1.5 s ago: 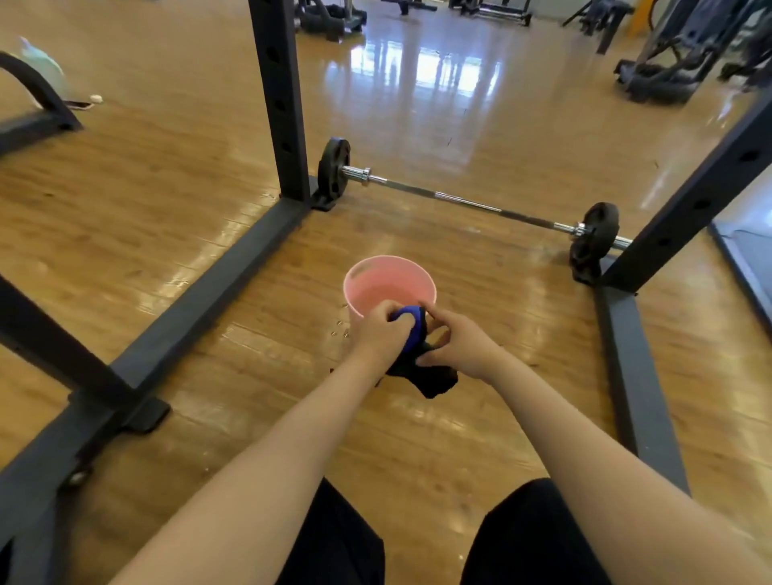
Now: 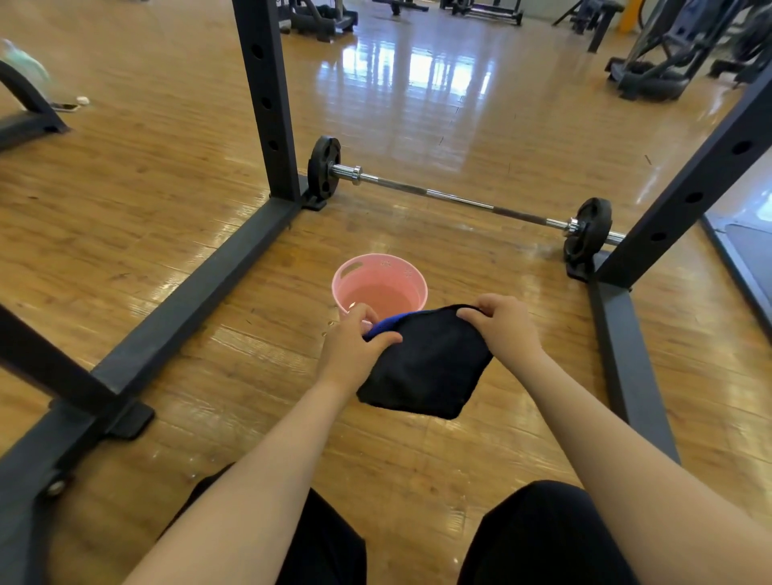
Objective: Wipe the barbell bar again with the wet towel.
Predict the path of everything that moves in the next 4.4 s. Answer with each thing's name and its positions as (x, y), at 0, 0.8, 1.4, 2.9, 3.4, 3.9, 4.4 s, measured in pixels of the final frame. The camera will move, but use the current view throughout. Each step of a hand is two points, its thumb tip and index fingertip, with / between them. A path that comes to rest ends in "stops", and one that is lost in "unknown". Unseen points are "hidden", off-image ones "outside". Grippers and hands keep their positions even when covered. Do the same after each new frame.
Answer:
blue and black towel: (427, 362) (430, 375) (407, 348) (435, 359) (392, 335) (374, 315) (375, 316)
left hand: (396, 333)/(380, 330) (396, 360)/(399, 350) (409, 359)/(426, 351) (426, 334)/(433, 321) (375, 321)/(370, 312) (353, 287)/(356, 282) (360, 303)/(354, 289)
right hand: (459, 307)/(467, 325) (457, 318)/(457, 324) (418, 336)/(400, 336) (471, 313)/(427, 338) (401, 323)/(427, 284) (389, 300)/(392, 302) (389, 304)/(390, 299)

